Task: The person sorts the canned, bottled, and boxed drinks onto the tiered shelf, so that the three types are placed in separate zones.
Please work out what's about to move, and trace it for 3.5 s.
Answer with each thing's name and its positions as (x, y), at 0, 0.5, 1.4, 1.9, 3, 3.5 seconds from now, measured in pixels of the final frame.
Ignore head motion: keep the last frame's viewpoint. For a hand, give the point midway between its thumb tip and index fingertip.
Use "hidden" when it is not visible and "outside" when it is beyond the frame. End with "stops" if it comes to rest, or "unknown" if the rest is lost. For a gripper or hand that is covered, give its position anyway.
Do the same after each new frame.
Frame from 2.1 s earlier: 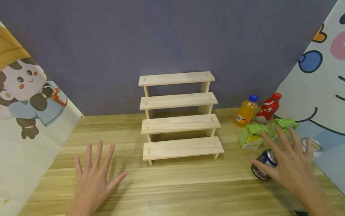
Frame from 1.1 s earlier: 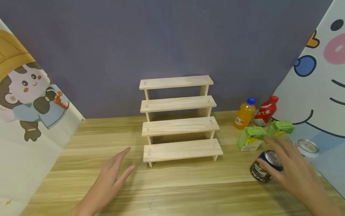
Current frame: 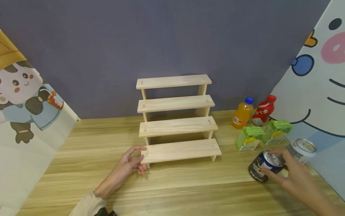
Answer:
blue Pepsi can: (265, 166) (265, 166) (252, 149) (237, 128) (177, 73) (164, 65)
right hand: (269, 164) (267, 165) (256, 147) (241, 126) (176, 66) (161, 55)

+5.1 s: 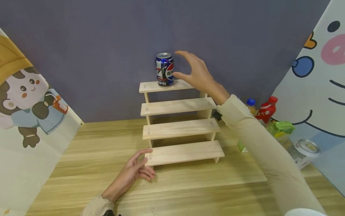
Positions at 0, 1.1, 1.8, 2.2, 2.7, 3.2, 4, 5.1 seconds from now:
silver drink can: (303, 154) (303, 154) (303, 154) (303, 154) (303, 154) (303, 154) (298, 155) (288, 131)
right hand: (175, 61) (208, 84) (240, 112) (262, 126) (284, 135) (299, 144) (305, 150) (297, 127)

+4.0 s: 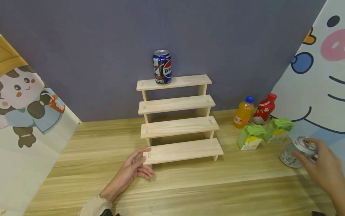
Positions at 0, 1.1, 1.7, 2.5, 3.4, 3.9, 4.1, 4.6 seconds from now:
silver drink can: (297, 152) (289, 128) (265, 109) (247, 92) (223, 75) (205, 65) (199, 63) (194, 65)
right hand: (305, 148) (297, 124) (271, 107) (252, 89) (226, 69) (206, 56) (199, 53) (194, 53)

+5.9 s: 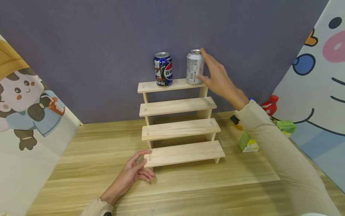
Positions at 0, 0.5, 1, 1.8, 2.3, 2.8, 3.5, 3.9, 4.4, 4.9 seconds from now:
green and yellow juice carton: (249, 143) (249, 143) (249, 143) (249, 143) (249, 143) (249, 143) (249, 139) (249, 139) (247, 132) (233, 116)
right hand: (201, 61) (210, 70) (231, 88) (255, 125) (256, 140) (255, 139) (254, 134) (257, 135) (256, 129) (243, 113)

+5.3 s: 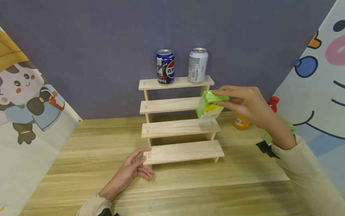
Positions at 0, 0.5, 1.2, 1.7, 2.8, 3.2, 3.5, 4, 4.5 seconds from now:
green and yellow juice carton: (211, 105) (185, 96) (169, 93) stops
right hand: (219, 100) (188, 87) (169, 84) (172, 85) (223, 110) (252, 117) (269, 115) (281, 119) (283, 126)

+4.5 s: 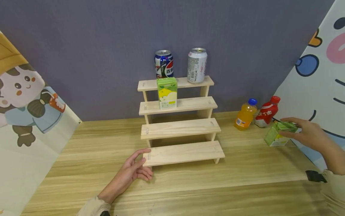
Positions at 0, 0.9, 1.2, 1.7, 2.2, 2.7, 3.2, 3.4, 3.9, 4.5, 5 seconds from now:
green and yellow juice carton: (279, 134) (279, 135) (277, 134) (270, 129) (251, 115) (235, 101) (211, 91) (205, 90) (200, 91) stops
right hand: (285, 126) (286, 128) (285, 127) (281, 122) (261, 110) (246, 95) (220, 83) (213, 81) (207, 81) (209, 82) (217, 91)

